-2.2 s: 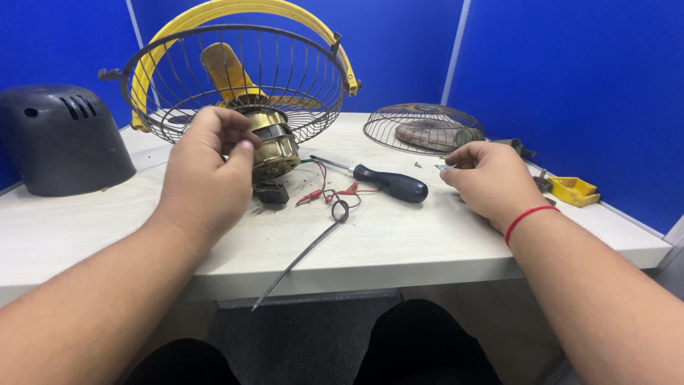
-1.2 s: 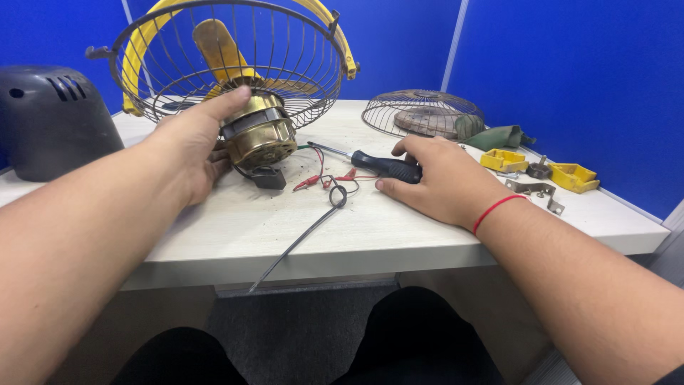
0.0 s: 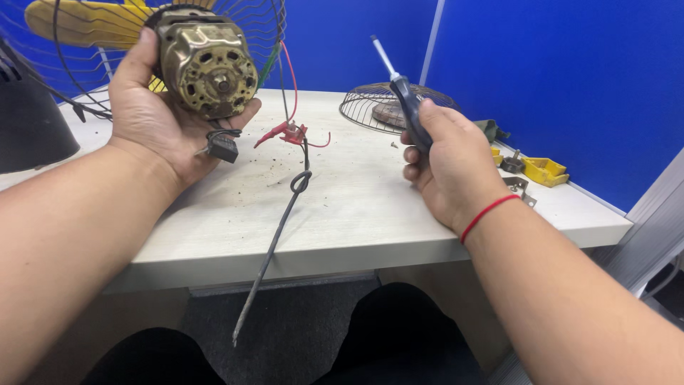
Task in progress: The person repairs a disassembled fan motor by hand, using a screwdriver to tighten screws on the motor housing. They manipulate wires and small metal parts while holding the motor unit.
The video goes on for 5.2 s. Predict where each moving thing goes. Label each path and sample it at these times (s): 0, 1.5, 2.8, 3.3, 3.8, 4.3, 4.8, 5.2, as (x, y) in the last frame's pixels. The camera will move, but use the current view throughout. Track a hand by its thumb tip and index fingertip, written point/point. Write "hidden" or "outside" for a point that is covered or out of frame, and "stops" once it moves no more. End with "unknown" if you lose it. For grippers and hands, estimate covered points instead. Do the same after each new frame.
fan motor assembly with yellow blades and wire guard: (198, 45) (170, 63) (167, 73) (169, 65) (175, 63) (174, 65) stops
black-handled screwdriver: (407, 101) (334, 65) (346, 55) (313, 132) (312, 131) (309, 129) (306, 139) (306, 140)
left hand: (139, 22)/(210, 26) (169, 53)/(180, 49) (162, 57)/(171, 57) (150, 46)/(169, 45) (158, 46)/(176, 49) (157, 44)/(177, 46) (160, 51)/(177, 52) (160, 50)/(179, 51)
right hand: (422, 107)/(408, 114) (339, 66)/(334, 80) (365, 82)/(366, 75) (338, 153)/(333, 144) (332, 157)/(329, 144) (332, 152)/(329, 137) (338, 151)/(329, 144) (334, 142)/(336, 137)

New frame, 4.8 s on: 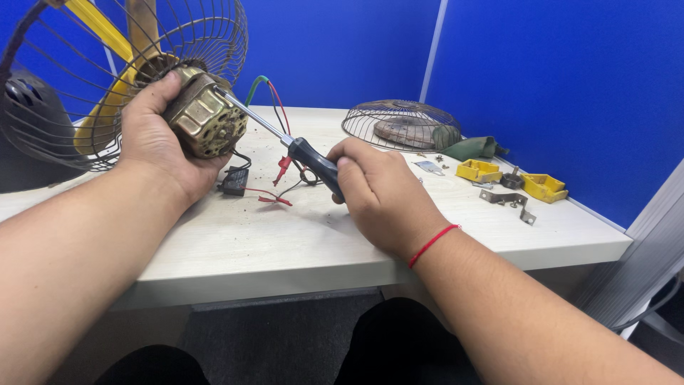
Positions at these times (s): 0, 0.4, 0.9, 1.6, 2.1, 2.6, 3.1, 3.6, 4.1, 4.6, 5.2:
fan motor assembly with yellow blades and wire guard: (186, 92) (186, 92) (185, 91) (187, 94) (232, 98) (223, 92) (249, 85) (236, 85) (262, 85) (284, 89) (259, 103)
black-handled screwdriver: (309, 157) (309, 158) (312, 156) (292, 72) (311, 96) (308, 93) (331, 109) (317, 108) (352, 106) (356, 91) (328, 91)
left hand: (173, 75)/(189, 76) (174, 75)/(191, 75) (172, 74)/(185, 75) (165, 75)/(193, 71) (222, 90)/(244, 90) (209, 84)/(227, 77) (203, 77)/(256, 73) (170, 77)/(246, 78) (261, 101)/(225, 111) (289, 154)/(276, 76) (277, 142)/(260, 98)
right hand: (339, 170)/(331, 163) (335, 162)/(337, 157) (334, 188)/(330, 161) (272, 84)/(262, 91) (246, 112)/(260, 108) (236, 121)/(252, 112) (280, 102)/(271, 107) (261, 108)/(257, 114) (283, 100)/(293, 110) (280, 106)/(321, 107) (279, 108)/(301, 110)

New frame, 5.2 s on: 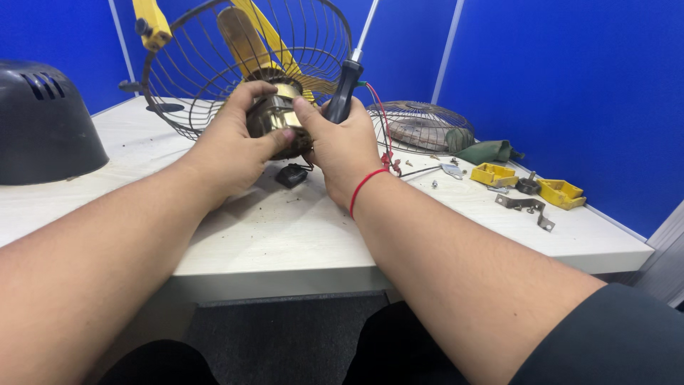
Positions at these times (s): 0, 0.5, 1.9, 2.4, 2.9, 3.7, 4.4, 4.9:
fan motor assembly with yellow blades and wire guard: (276, 96) (267, 97) (258, 100) (259, 99) (270, 86) stops
black-handled screwdriver: (345, 86) (333, 83) (348, 156) (323, 175) (332, 160) (328, 164) (323, 165) (329, 163)
left hand: (292, 135)/(276, 91) (281, 137)/(271, 93) (272, 143)/(258, 98) (275, 138)/(265, 95) (290, 109)/(262, 74) (287, 108)/(262, 71) (286, 107)/(258, 71) (273, 102)/(257, 77)
right hand: (295, 101)/(317, 104) (301, 100)/(305, 97) (373, 182)/(350, 183) (329, 206)/(328, 192) (336, 193)/(336, 169) (339, 196)/(329, 172) (329, 203)/(324, 174) (335, 190)/(327, 168)

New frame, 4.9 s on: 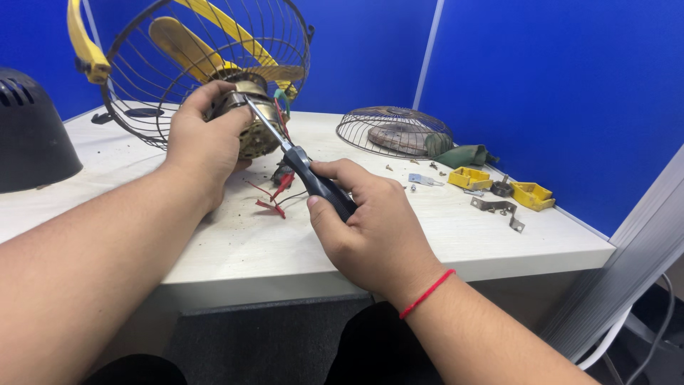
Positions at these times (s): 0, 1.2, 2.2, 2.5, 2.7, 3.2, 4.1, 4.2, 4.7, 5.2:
left hand: (251, 112)/(235, 86) (273, 132)/(237, 83) (267, 115)/(238, 80) (268, 117)/(241, 83) (273, 119)/(243, 84) (270, 115)/(240, 83) (270, 115)/(230, 84) (270, 115)/(229, 85) (265, 120)/(231, 86) (265, 119)/(233, 85)
right hand: (314, 201)/(306, 178) (319, 203)/(319, 187) (314, 207)/(315, 186) (312, 209)/(313, 181) (317, 208)/(308, 183) (320, 187)/(324, 167) (314, 201)/(320, 185) (314, 202)/(318, 185) (313, 211)/(317, 180) (318, 206)/(320, 183)

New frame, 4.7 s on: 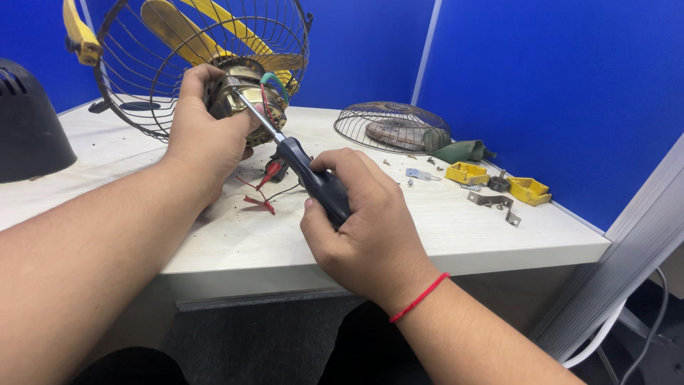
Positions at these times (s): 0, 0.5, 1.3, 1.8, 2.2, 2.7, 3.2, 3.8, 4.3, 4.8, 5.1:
black-handled screwdriver: (300, 164) (300, 165) (308, 162) (305, 164) (305, 164) (305, 170) (306, 172) (312, 176) (374, 130) (332, 145) (332, 156)
left hand: (263, 111)/(229, 76) (263, 110)/(231, 76) (270, 114)/(235, 76) (269, 115)/(236, 80) (267, 114)/(233, 80) (268, 114)/(236, 78) (270, 115)/(238, 80) (267, 115)/(234, 79) (266, 117)/(226, 70) (268, 119)/(236, 79) (271, 125)/(238, 81)
right hand: (312, 202)/(315, 171) (317, 197)/(318, 175) (326, 197)/(343, 143) (321, 199)/(331, 156) (317, 191)/(330, 158) (318, 194)/(336, 161) (322, 192)/(334, 166) (327, 213)/(334, 168) (376, 155)/(383, 137) (343, 161)/(345, 144) (319, 112)/(326, 97)

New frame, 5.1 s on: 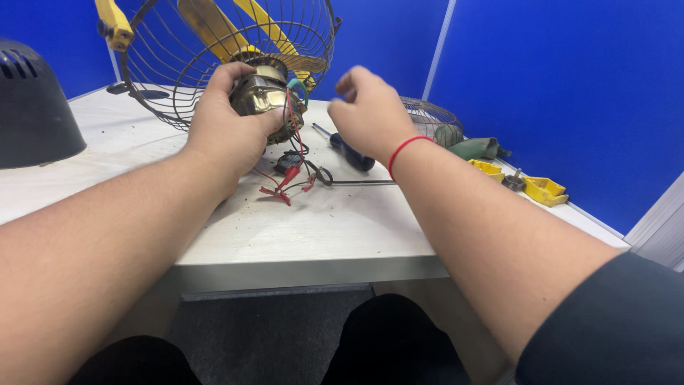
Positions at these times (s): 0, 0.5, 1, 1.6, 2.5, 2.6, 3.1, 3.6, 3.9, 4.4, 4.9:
fan motor assembly with yellow blades and wire guard: (261, 79) (266, 88) (264, 83) (261, 83) (265, 87) (266, 87) (269, 87) (272, 89) stops
left hand: (287, 117)/(255, 72) (289, 123)/(271, 78) (289, 123)/(267, 80) (286, 119)/(268, 81) (289, 133)/(272, 87) (291, 134)/(272, 87) (289, 133)/(277, 88) (293, 138)/(283, 94) (295, 140)/(284, 94) (293, 135)/(284, 93) (296, 135)/(285, 94)
right hand: (334, 104)/(341, 90) (280, 100)/(286, 106) (272, 101)/(284, 104) (278, 105)/(285, 111) (277, 108)/(289, 111) (278, 109)/(292, 114) (284, 110)/(292, 117) (281, 114)/(295, 124) (286, 113)/(295, 124) (287, 116)/(298, 120) (293, 118)/(302, 127)

